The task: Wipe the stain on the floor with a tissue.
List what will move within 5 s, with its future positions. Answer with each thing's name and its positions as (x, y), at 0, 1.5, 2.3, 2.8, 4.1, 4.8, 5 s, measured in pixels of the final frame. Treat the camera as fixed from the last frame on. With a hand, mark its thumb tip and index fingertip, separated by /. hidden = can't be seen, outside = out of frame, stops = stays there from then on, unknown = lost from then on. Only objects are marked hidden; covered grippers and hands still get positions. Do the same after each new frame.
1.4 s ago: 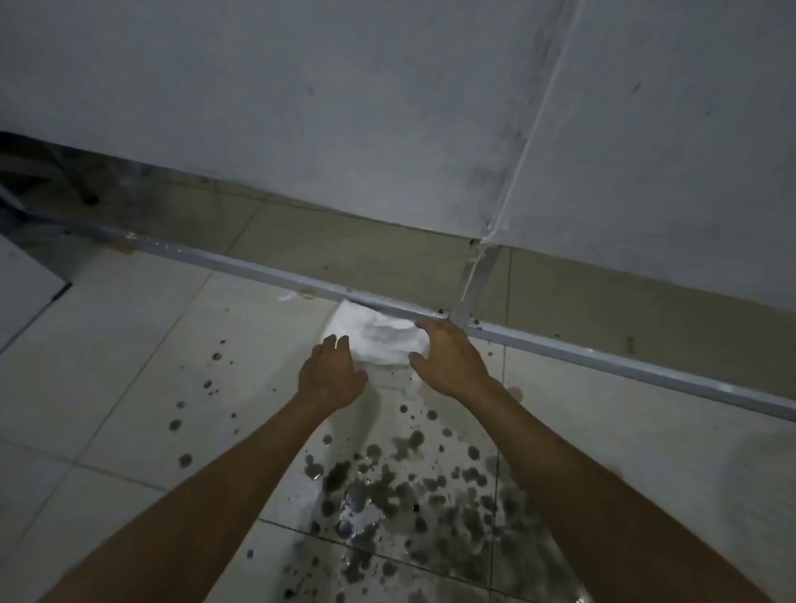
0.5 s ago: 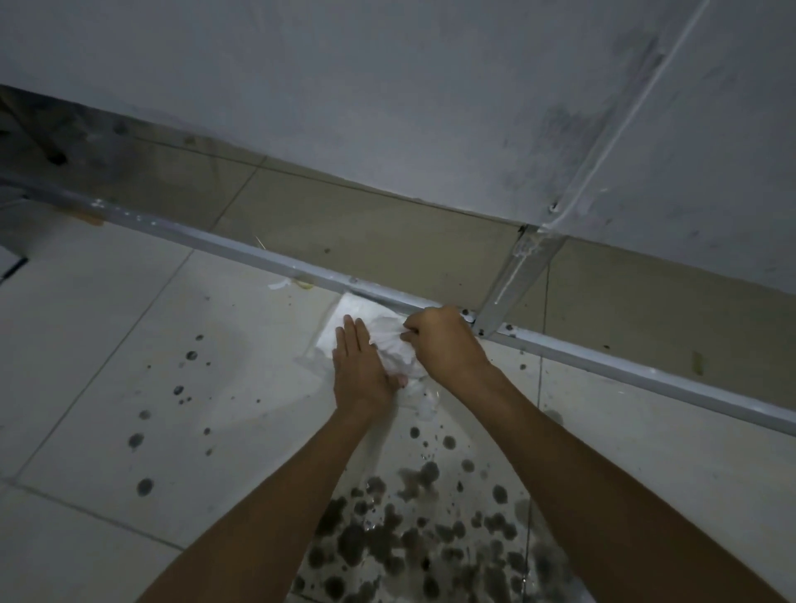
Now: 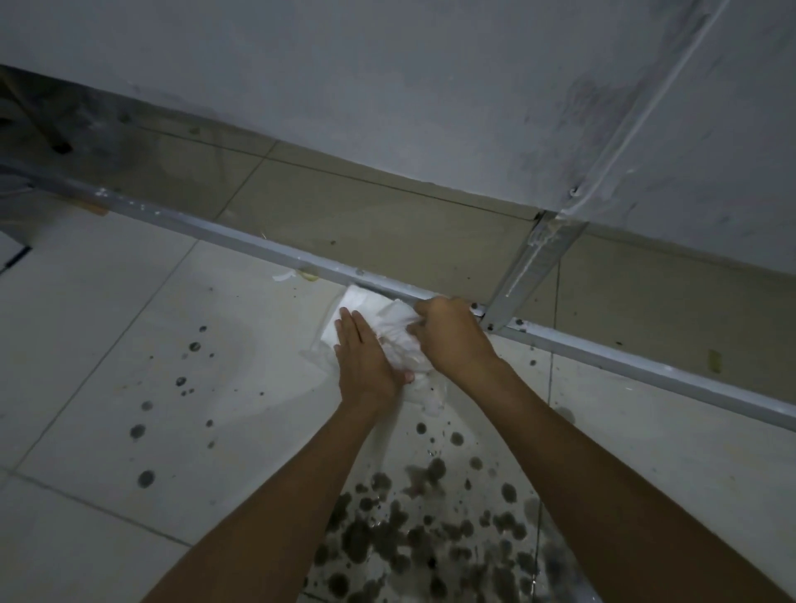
white tissue sheet: (397, 326) (423, 397) (347, 544) (363, 555) (355, 587) stops
left hand: (416, 372)/(349, 310) (337, 435)/(364, 426) outside/(252, 544) outside/(294, 531) (384, 385)/(363, 341) (408, 364)/(361, 316) (404, 368)/(361, 320)
right hand: (409, 326)/(410, 325) (461, 480)/(451, 489) outside outside (443, 378)/(454, 327) (435, 305)/(435, 309) (437, 300)/(441, 305)

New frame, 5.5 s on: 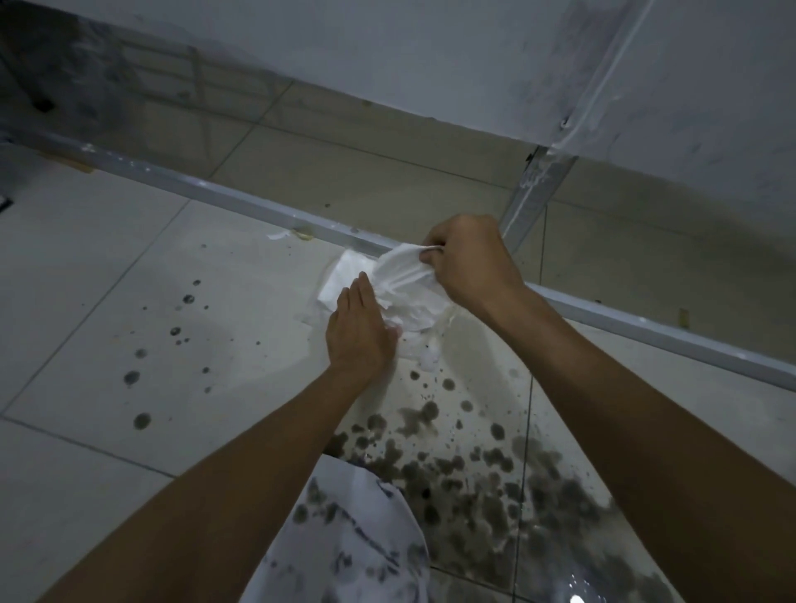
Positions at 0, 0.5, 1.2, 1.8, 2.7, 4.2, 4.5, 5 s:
white tissue sheet: (348, 535) (348, 535) (348, 535) (348, 535) (291, 489) (293, 490) (310, 463) (316, 490)
white tissue sheet: (410, 280) (417, 266) (480, 366) outside (442, 560) (440, 555) (428, 561) (394, 544)
left hand: (400, 322)/(356, 273) (401, 324)/(355, 273) (369, 338)/(423, 379) (401, 555)/(352, 502) outside/(384, 532) outside/(408, 539) (357, 584)/(306, 524) outside/(353, 543)
right hand: (427, 245)/(425, 243) (437, 212)/(432, 218) (536, 312)/(519, 332) outside/(534, 588) outside/(436, 557) outside/(483, 549) outside/(483, 547) outside/(419, 556)

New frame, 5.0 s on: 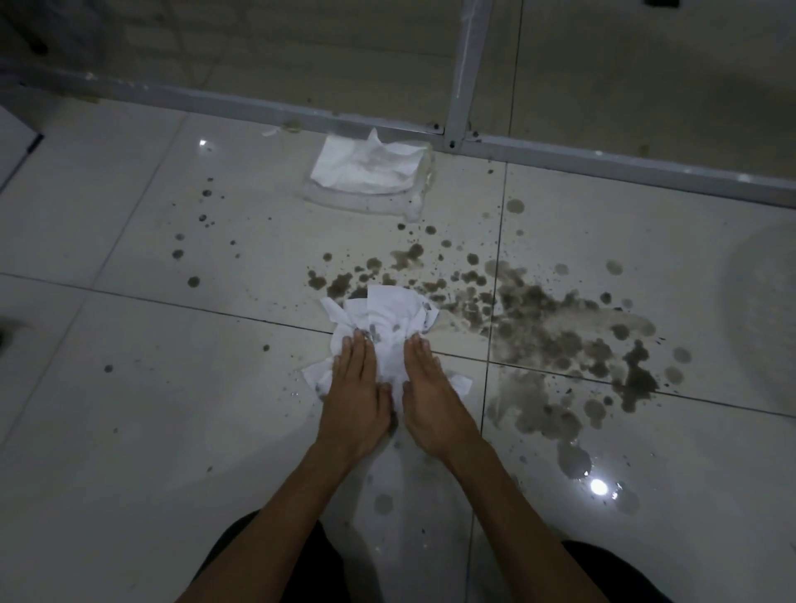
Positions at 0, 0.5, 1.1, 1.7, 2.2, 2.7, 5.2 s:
white tissue sheet: (338, 342) (350, 359) (374, 366) (385, 362) (403, 345) (417, 340) hidden
white tissue sheet: (392, 329) (399, 329) (416, 337) (426, 334) (441, 321) (439, 323) (476, 239)
left hand: (385, 377)/(362, 334) (419, 366)/(375, 328) (431, 383)/(416, 338) (427, 387)/(428, 340) (452, 359)/(430, 319) (448, 372)/(435, 328) (471, 245)/(484, 238)
right hand: (404, 378)/(411, 336) (486, 347)/(486, 314) (498, 344)/(500, 312) (504, 340)/(506, 310) (510, 338)/(514, 307) (520, 335)/(523, 304) (534, 338)/(544, 305)

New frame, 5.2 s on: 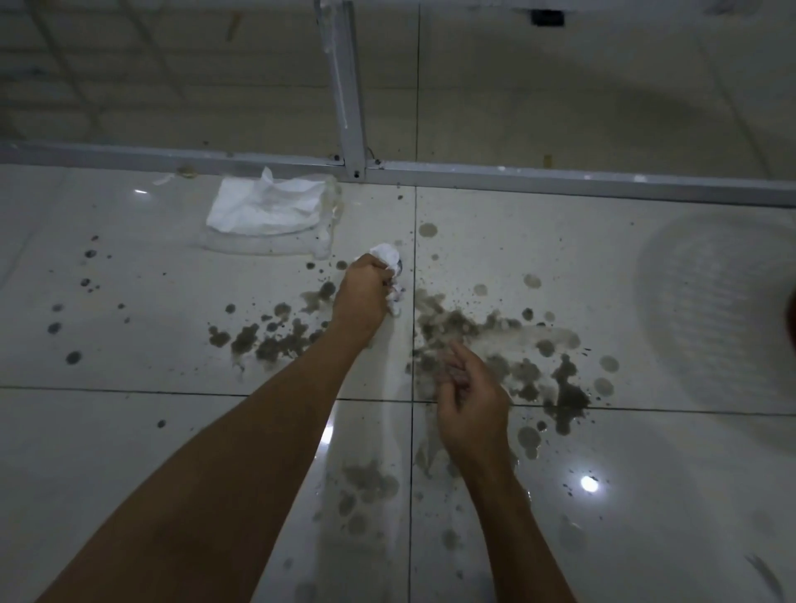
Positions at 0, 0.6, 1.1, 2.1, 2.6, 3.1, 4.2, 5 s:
white tissue sheet: (387, 270) (333, 314) (320, 299) (227, 320) (232, 329) (215, 297) (78, 240) (41, 354)
left hand: (383, 276)/(394, 268) (318, 325)/(321, 315) (257, 370)/(263, 343) (189, 362)/(197, 334) (232, 338)/(238, 343) (207, 332)/(200, 302) (90, 252)/(91, 240) (58, 364)/(66, 366)
right hand: (449, 372)/(456, 335) (381, 370)/(369, 339) (294, 349)/(324, 303) (209, 371)/(212, 327) (265, 318)/(246, 298) (243, 329)/(222, 310) (235, 314)/(209, 300) (225, 370)/(181, 354)

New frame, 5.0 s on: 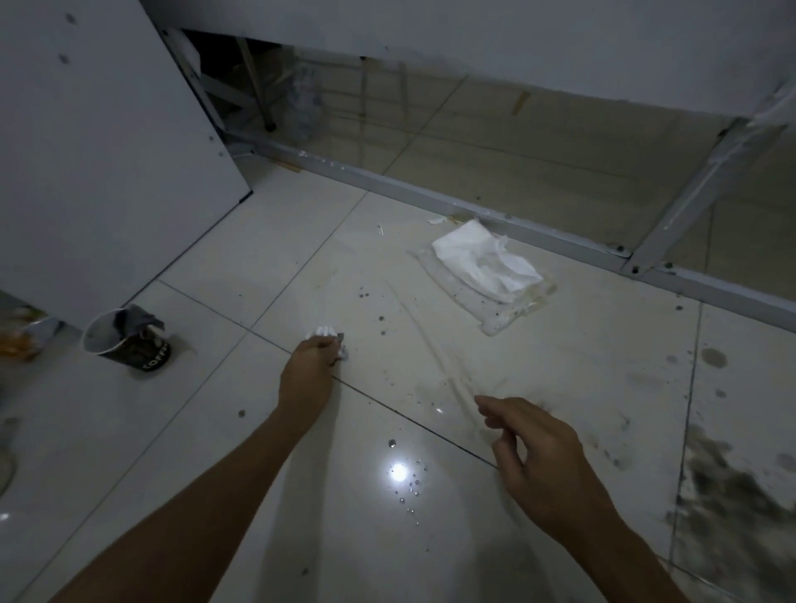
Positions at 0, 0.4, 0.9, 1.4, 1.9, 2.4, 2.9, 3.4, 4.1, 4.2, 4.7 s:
white tissue sheet: (327, 339) (352, 289) (411, 350) (435, 323) (504, 450) (349, 388) (433, 458) (499, 411) (611, 472) (614, 496) (544, 415)
left hand: (331, 351)/(342, 358) (359, 302)/(367, 302) (425, 367)/(428, 356) (425, 344)/(442, 335) (502, 499)/(516, 468) (350, 403)/(353, 402) (431, 473)/(442, 471) (499, 427)/(510, 420) (617, 484)/(622, 482) (617, 514)/(625, 511) (548, 427)/(549, 421)
right hand: (502, 437)/(472, 404) (504, 434)/(475, 404) (510, 443)/(480, 412) (547, 449)/(515, 417) (591, 501)/(564, 457) (584, 494)/(556, 457) (585, 522)/(556, 486) (612, 530)/(585, 488) (695, 561)/(676, 510) (710, 567)/(693, 517) (694, 596)/(677, 548)

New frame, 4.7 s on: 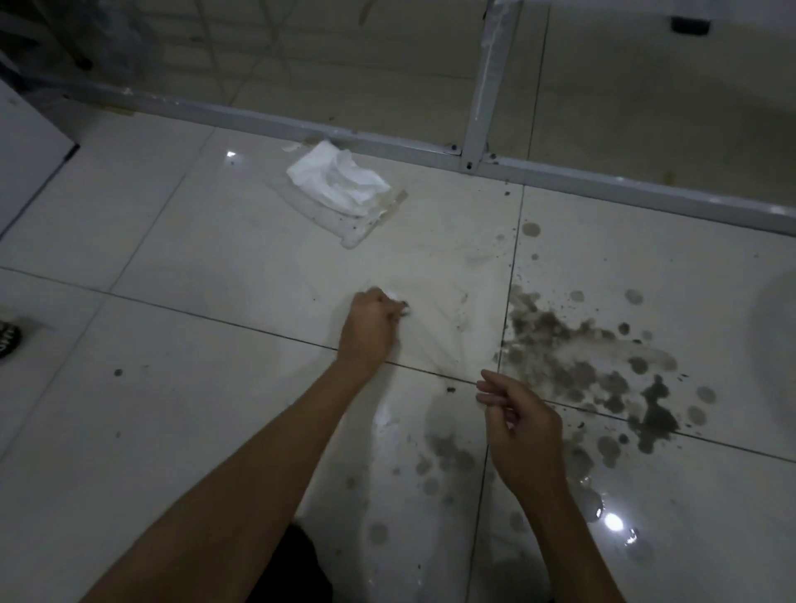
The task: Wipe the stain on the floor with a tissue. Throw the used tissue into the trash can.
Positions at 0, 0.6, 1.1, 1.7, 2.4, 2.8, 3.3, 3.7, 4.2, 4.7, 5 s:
white tissue sheet: (394, 303) (460, 393) (467, 413) (443, 427) (413, 432) (408, 478) (457, 428) (376, 545) (372, 429) (342, 501) (273, 411)
left hand: (398, 312)/(400, 308) (465, 405)/(477, 400) (452, 396)/(458, 389) (392, 410)/(405, 401) (359, 421)/(373, 408) (369, 421)/(383, 408) (375, 426)/(388, 413) (345, 408)/(355, 391) (317, 413)/(321, 386) (258, 443)/(254, 400) (246, 427)/(238, 387)
right hand: (497, 401)/(485, 372) (508, 399)/(498, 368) (510, 406)/(499, 374) (464, 423)/(453, 412) (444, 443)/(429, 420) (443, 513)/(436, 501) (484, 437)/(465, 419) (390, 536)/(381, 529) (397, 436)/(390, 431) (387, 553)/(359, 527) (300, 417)/(280, 398)

